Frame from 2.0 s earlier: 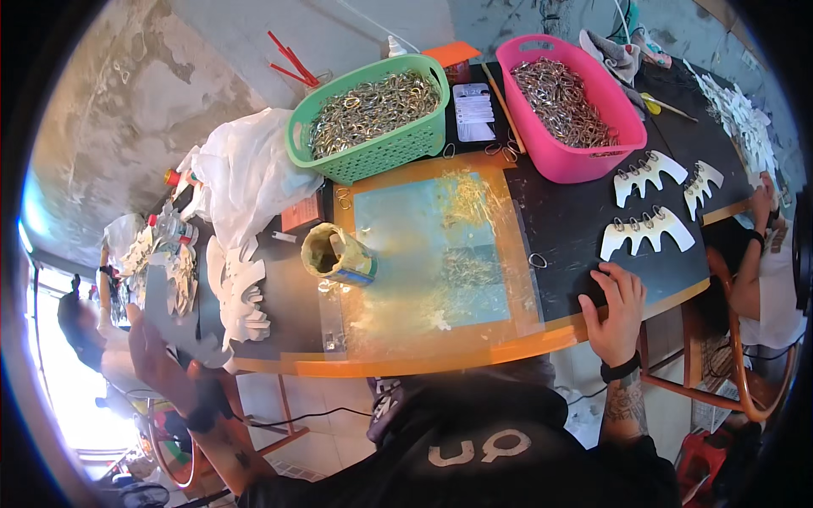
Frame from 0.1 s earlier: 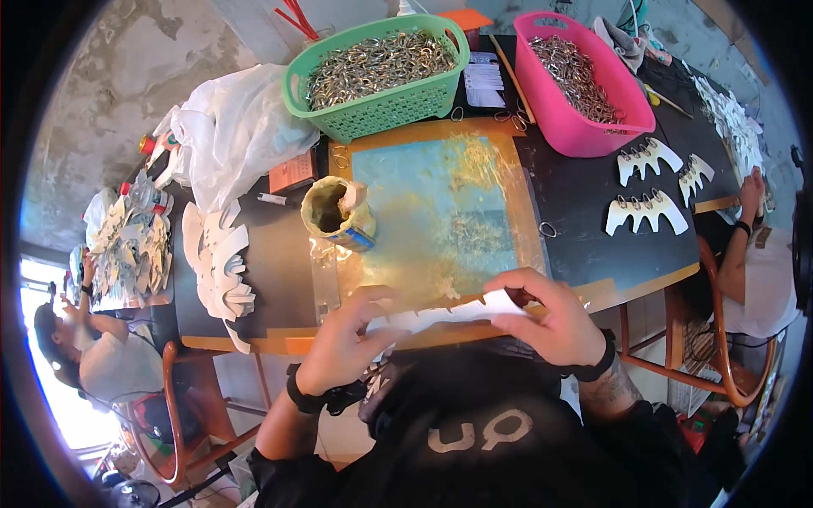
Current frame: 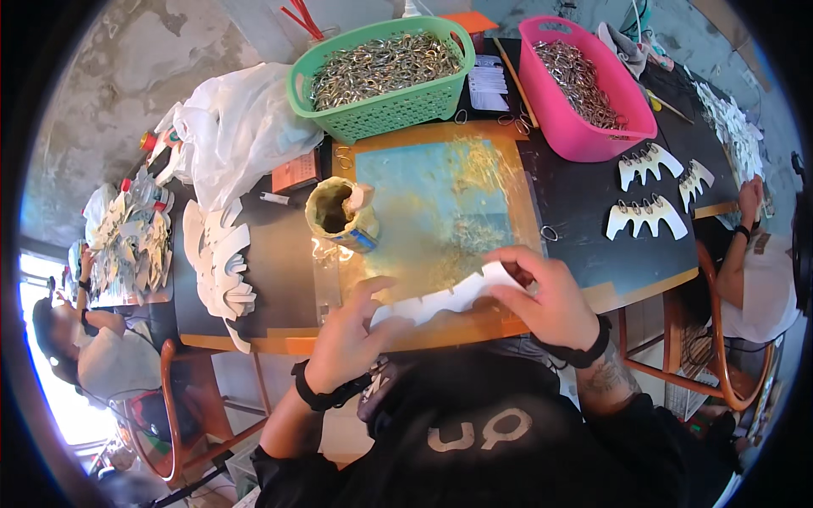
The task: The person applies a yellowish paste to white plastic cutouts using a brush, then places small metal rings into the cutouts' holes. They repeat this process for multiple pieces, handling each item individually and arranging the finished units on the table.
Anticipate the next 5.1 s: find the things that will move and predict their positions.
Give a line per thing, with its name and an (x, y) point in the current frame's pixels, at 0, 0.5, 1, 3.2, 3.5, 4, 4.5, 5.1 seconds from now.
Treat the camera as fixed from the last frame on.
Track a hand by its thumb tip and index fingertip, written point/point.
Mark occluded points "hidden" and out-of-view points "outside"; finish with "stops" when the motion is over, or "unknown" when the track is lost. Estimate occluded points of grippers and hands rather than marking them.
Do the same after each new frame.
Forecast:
white notched plastic cutout: (442, 301) (449, 285) stops
wooden-handled brush: (357, 199) (357, 199) (352, 137) (610, 120) (467, 290) (469, 287) (436, 294) (431, 291)
left hand: (402, 322)/(389, 289) (369, 243)/(324, 187) (378, 249)/(349, 199) (409, 349)/(394, 324) (479, 367)/(458, 319) (489, 363)/(466, 317) (487, 358)/(464, 314) (484, 354)/(464, 313)
right hand: (497, 293)/(493, 258) (408, 230)/(407, 160) (412, 83)/(386, 58) (737, 252)/(710, 169) (514, 278)/(513, 261) (501, 277)/(506, 265) (466, 282)/(469, 269) (462, 276)/(466, 266)

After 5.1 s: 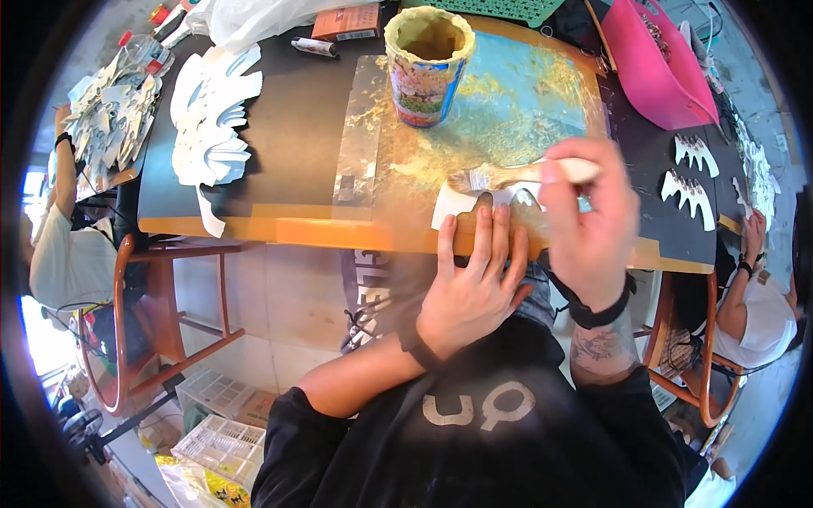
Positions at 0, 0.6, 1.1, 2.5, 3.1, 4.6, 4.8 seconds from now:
wooden-handled brush: (525, 174) (586, 170) (547, 174) (641, 153) (643, 148) outside outside
left hand: (521, 289)/(517, 230) (516, 286)/(515, 232) (515, 283)/(514, 231) (557, 281)/(554, 226) (569, 274)/(568, 223) (525, 285)/(512, 231) (524, 285)/(507, 227)
right hand: (568, 163)/(575, 153) (605, 159)/(614, 149) (587, 161)/(593, 152) (681, 158)/(683, 151) (662, 125)/(667, 138) outside outside

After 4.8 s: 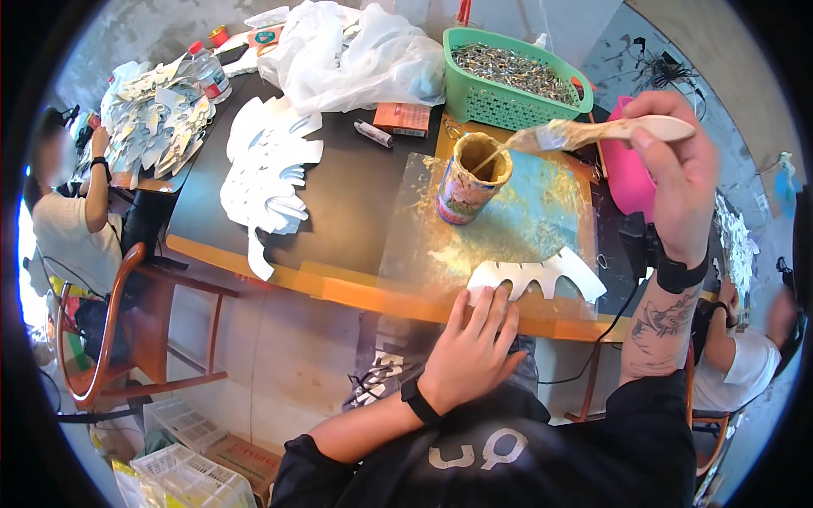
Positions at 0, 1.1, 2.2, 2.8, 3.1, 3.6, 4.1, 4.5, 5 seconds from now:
wooden-handled brush: (594, 132) (550, 272) (615, 171) (566, 108) (500, 137) (566, 147) (688, 254) (616, 249) (605, 256)
left hand: (521, 354)/(512, 307) (528, 359)/(519, 309) (562, 361)/(565, 311) (560, 353)/(565, 310) (558, 351)/(566, 310) (554, 352)/(563, 310) (550, 355)/(561, 312) (573, 348)/(578, 301) (572, 347)/(576, 302)
right hand: (630, 134)/(622, 115) (571, 261)/(572, 257) (644, 174)/(638, 161) (596, 86)/(586, 80) (507, 137)/(505, 126) (595, 152)/(585, 128) (712, 252)/(711, 236) (635, 243)/(634, 236) (626, 250)/(629, 245)

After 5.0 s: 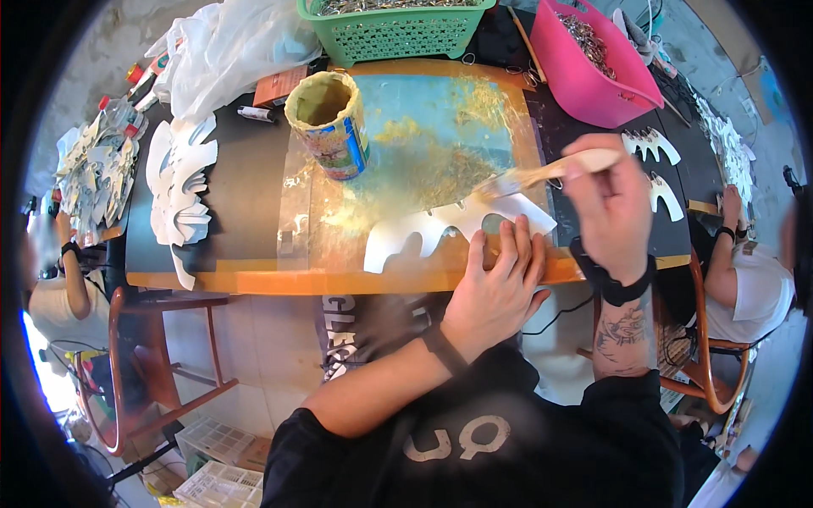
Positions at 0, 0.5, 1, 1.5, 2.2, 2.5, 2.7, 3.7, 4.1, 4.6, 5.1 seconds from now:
white notched plastic cutout: (460, 217) (460, 217) (460, 217) (460, 217) (460, 217) (460, 217) (460, 217) (460, 217) (478, 216) (456, 218) (454, 232)
wooden-handled brush: (546, 174) (524, 180) (549, 214) (566, 188) (544, 200) (499, 217) (554, 190) (478, 219) (538, 200) (497, 159) (500, 219)
left hand: (540, 292)/(533, 238) (541, 290)/(533, 236) (541, 290)/(534, 236) (540, 289)/(535, 234) (539, 290)/(534, 240) (539, 296)/(541, 248) (540, 289)/(534, 237) (501, 317)/(488, 259) (503, 314)/(489, 258) (502, 314)/(489, 262) (476, 341)/(457, 288)
right hand: (575, 161)/(577, 154) (546, 181)/(551, 166) (573, 234)/(571, 212) (579, 209)/(580, 189) (562, 211)/(559, 192) (520, 221)/(518, 202) (574, 195)/(574, 179) (481, 223)/(487, 205) (568, 194)/(569, 176) (583, 160)/(571, 126) (535, 205)/(538, 189)

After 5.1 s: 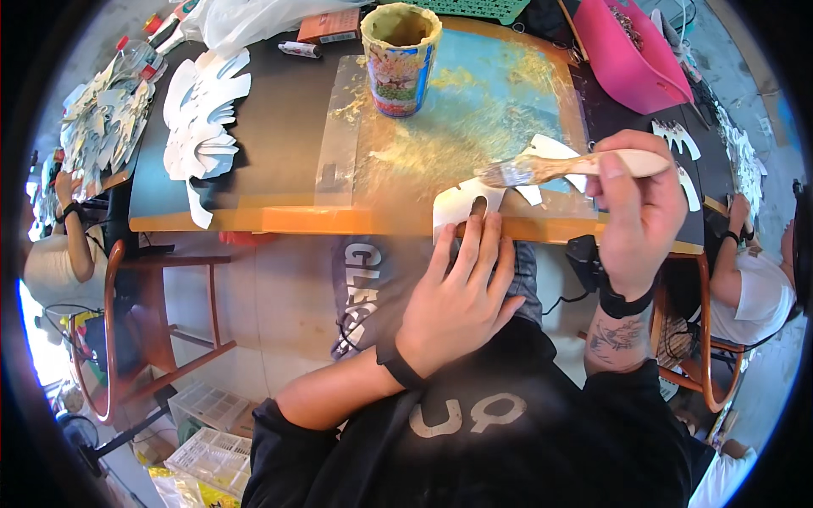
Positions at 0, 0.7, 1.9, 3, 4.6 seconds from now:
wooden-handled brush: (569, 166) (599, 130) (587, 11) (482, 155) (691, 151)
left hand: (514, 299)/(502, 241) (514, 303)/(509, 245) (405, 200)/(395, 205) (486, 270)/(468, 212) (476, 266)/(463, 214)
right hand: (604, 157)/(606, 144) (641, 126)/(639, 112) (613, 0)/outside (503, 150)/(514, 133) (741, 175)/(738, 153)

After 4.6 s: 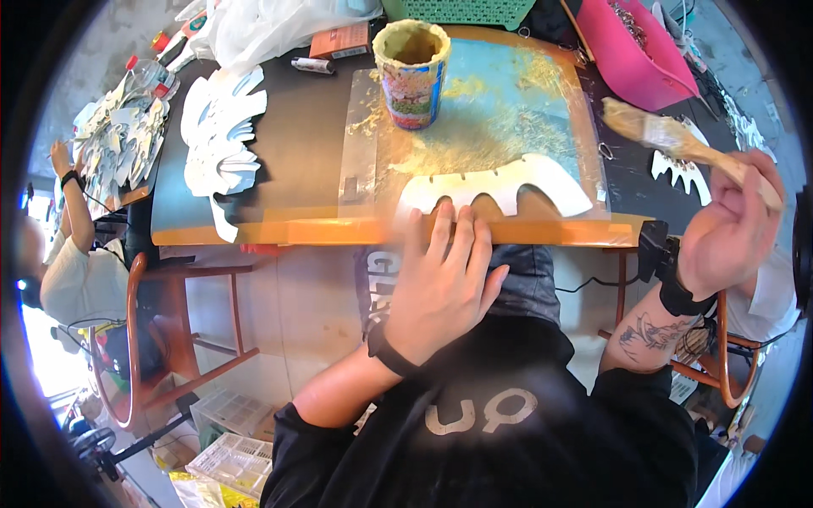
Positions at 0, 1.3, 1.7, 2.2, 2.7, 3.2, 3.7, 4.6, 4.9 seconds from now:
wooden-handled brush: (692, 150) (457, 27) stops
small metal ring: hidden hidden hidden hidden hidden (518, 141) (446, 170) (443, 178) (439, 179)
left hand: (493, 271)/(478, 222) (332, 185)/(328, 163) (349, 181)/(336, 160) (340, 180)/(331, 165) (333, 178)/(324, 167) (445, 259)/(443, 235) (491, 281)/(476, 227) (485, 278)/(475, 232) (481, 278)/(476, 227)
right hand: (743, 169)/(740, 148) outside outside outside (564, 104)/(567, 103) (530, 143)/(529, 135) (440, 169)/(460, 170) (482, 207)/(444, 188) (474, 218)/(439, 189)

